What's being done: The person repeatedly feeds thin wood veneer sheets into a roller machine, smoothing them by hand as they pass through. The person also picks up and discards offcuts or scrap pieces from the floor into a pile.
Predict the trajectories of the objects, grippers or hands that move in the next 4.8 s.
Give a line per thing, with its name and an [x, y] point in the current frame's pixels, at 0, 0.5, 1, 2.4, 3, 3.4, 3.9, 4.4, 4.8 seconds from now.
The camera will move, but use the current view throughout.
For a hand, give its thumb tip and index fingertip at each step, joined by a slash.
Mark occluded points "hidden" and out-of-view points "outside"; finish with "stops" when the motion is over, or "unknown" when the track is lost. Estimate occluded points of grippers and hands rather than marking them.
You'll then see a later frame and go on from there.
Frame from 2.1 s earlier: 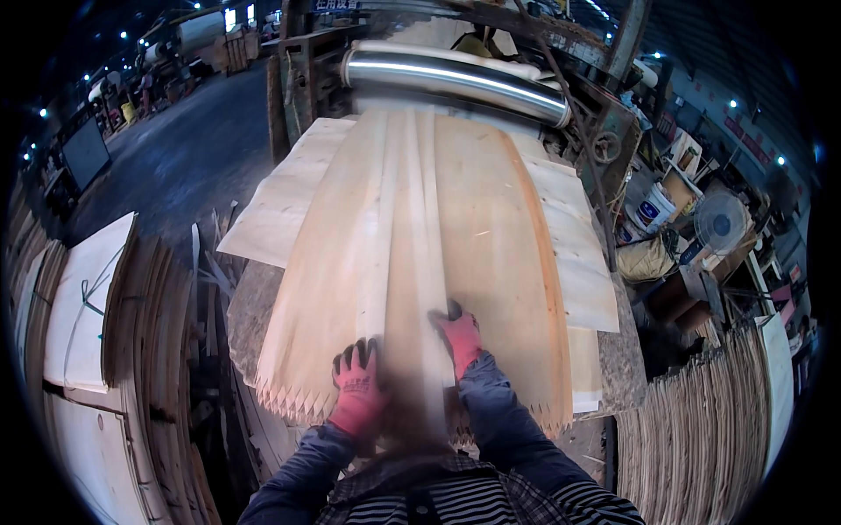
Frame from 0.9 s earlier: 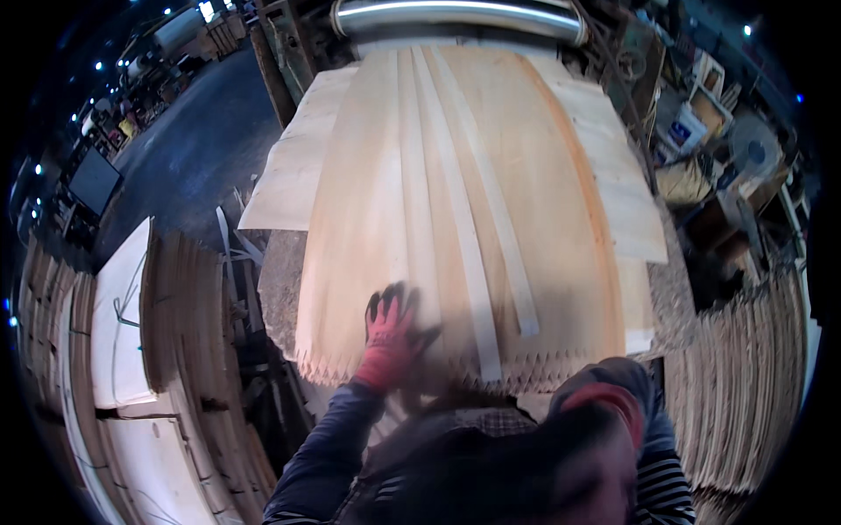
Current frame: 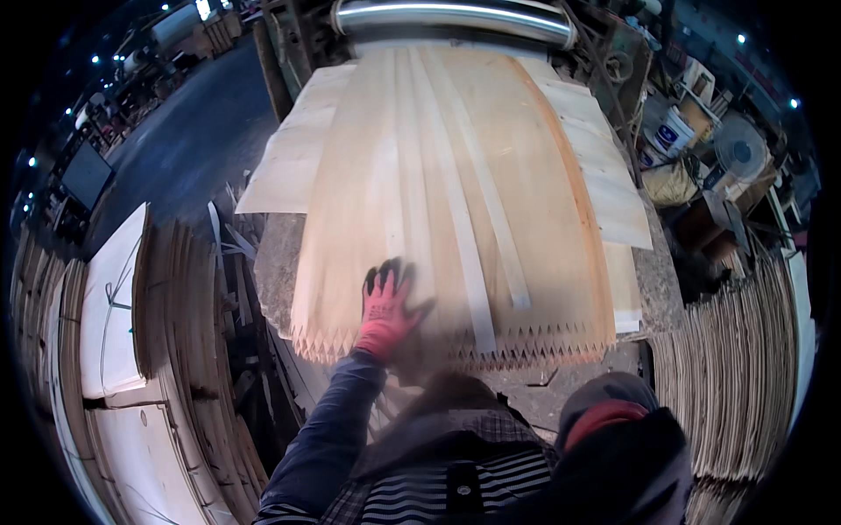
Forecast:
short narrow veneer strip: [488, 184] [488, 184] [488, 184] [488, 184] [488, 184] [488, 184] [471, 138] [484, 142] [486, 119]
long pale veneer strip: [456, 203] [456, 203] [456, 203] [456, 203] [456, 203] [456, 203] [443, 151] [462, 155] [465, 132]
wide pale veneer strip: hidden hidden [296, 396] [259, 409] [154, 295] [286, 160] [331, 173] [336, 176] [340, 164]
long narrow veneer strip: hidden hidden hidden [270, 393] [197, 272] [320, 150] [360, 170] [364, 167] [368, 156]
left hand: [416, 314]/[402, 277] [388, 331]/[353, 299] [359, 432]/[345, 437] [337, 496]/[335, 497] [288, 520]/[278, 507] [318, 318]/[323, 313] [341, 258]/[342, 262] [348, 275]/[309, 245] [372, 295]/[332, 260]
right hand: [434, 524]/outside [337, 282]/[320, 220] [322, 311]/[298, 288] [341, 313]/[319, 285] [329, 424]/[304, 367] [445, 288]/[448, 239] [437, 269]/[447, 234] [444, 278]/[455, 247] [442, 280]/[452, 250]

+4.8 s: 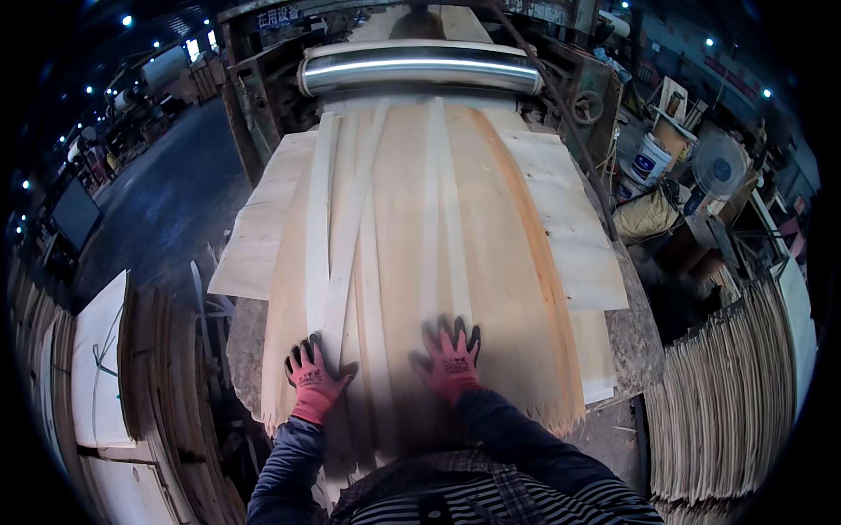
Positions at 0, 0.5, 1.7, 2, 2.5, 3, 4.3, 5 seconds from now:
short narrow veneer strip: [452, 217] [458, 217] [458, 175] [465, 144] [437, 112] [437, 112] hidden hidden
long pale veneer strip: [431, 230] [435, 230] [438, 180] [437, 150] [398, 120] [398, 120] hidden hidden
thin pale veneer strip: [371, 269] [371, 269] hidden hidden hidden [386, 255] [384, 176] [381, 129]
wide pale veneer strip: [318, 243] [318, 242] [320, 223] [320, 223] [312, 236] [320, 256] stops
long narrow veneer strip: [348, 230] [348, 229] [352, 218] [352, 218] [351, 218] [420, 212] [446, 198] [450, 209]
left hand: [351, 377]/[311, 341] [350, 374]/[312, 343] [438, 376]/[431, 337] [431, 304]/[422, 275] [337, 339]/[317, 307] [423, 386]/[403, 352] [410, 282]/[386, 265] [451, 330]/[440, 297]
right hand: [418, 366]/[429, 335] [420, 368]/[431, 334] [455, 338]/[467, 303] [453, 294]/[463, 265] [355, 335]/[347, 302] [448, 331]/[459, 303] [447, 303]/[460, 274] [458, 284]/[468, 258]

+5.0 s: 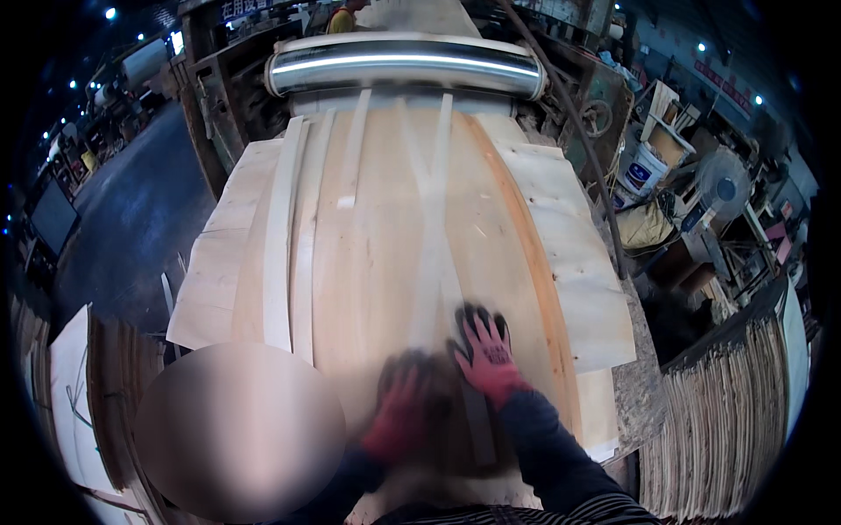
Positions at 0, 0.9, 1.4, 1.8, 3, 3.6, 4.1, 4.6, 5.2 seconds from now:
slender pale veneer strip: [307, 236] [307, 236] [302, 263] [394, 292] [417, 179] [366, 133] [366, 133] hidden hidden
wide pale veneer strip: [277, 243] [277, 243] [281, 268] [297, 313] [358, 192] [352, 146] [352, 146] hidden hidden
long narrow veneer strip: [444, 262] [395, 177] [371, 144] hidden hidden hidden hidden hidden hidden
tan veneer strip: hidden hidden hidden hidden [300, 238] [303, 265] [430, 288] [363, 315] [417, 184]
grey-stained veneer strip: hidden hidden hidden hidden hidden [276, 275] [297, 322] [308, 299] [329, 197]
left hand: [442, 407]/[429, 369] [408, 284]/[403, 244] [348, 447]/[318, 409] [384, 439]/[353, 402] [390, 319]/[382, 279] [287, 433]/[258, 394] [364, 445]/[344, 410] [361, 431]/[345, 396] [372, 326]/[361, 287]
right hand: [451, 352]/[464, 317] [374, 308]/[386, 275] [302, 381]/[296, 344] [427, 422]/[436, 382] [424, 305]/[437, 272] [298, 412]/[287, 376] [416, 384]/[417, 350] [394, 416]/[409, 381] [401, 279]/[426, 255]

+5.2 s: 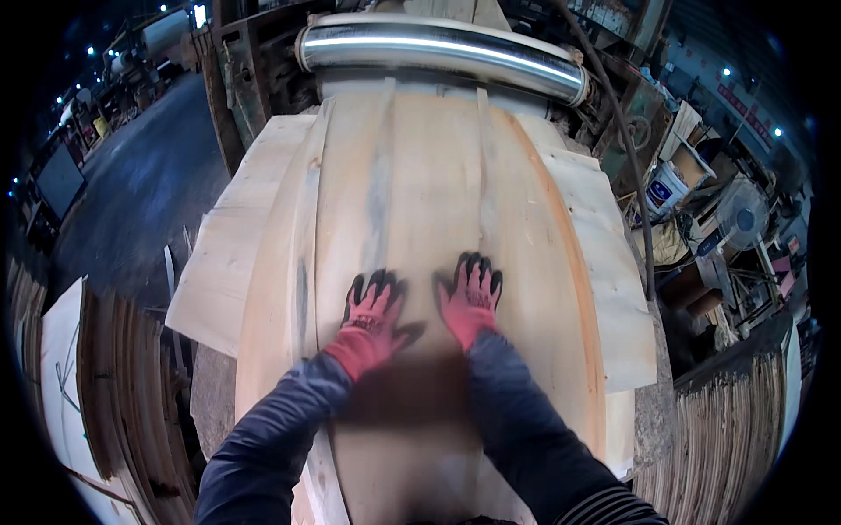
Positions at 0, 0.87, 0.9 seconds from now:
tan veneer strip: [486, 184] [472, 114] [472, 114]
grey-stained veneer strip: [380, 184] [346, 106] [346, 106]
dark-streaked knotted veneer strip: [302, 276] [382, 298] [391, 297]
cream veneer strip: [313, 262] [307, 321] [307, 322]
left hand: [407, 331]/[398, 287] [353, 490]/[327, 455] [359, 489]/[333, 453]
right hand: [444, 283]/[472, 259] [389, 441]/[396, 404] [397, 440]/[406, 404]

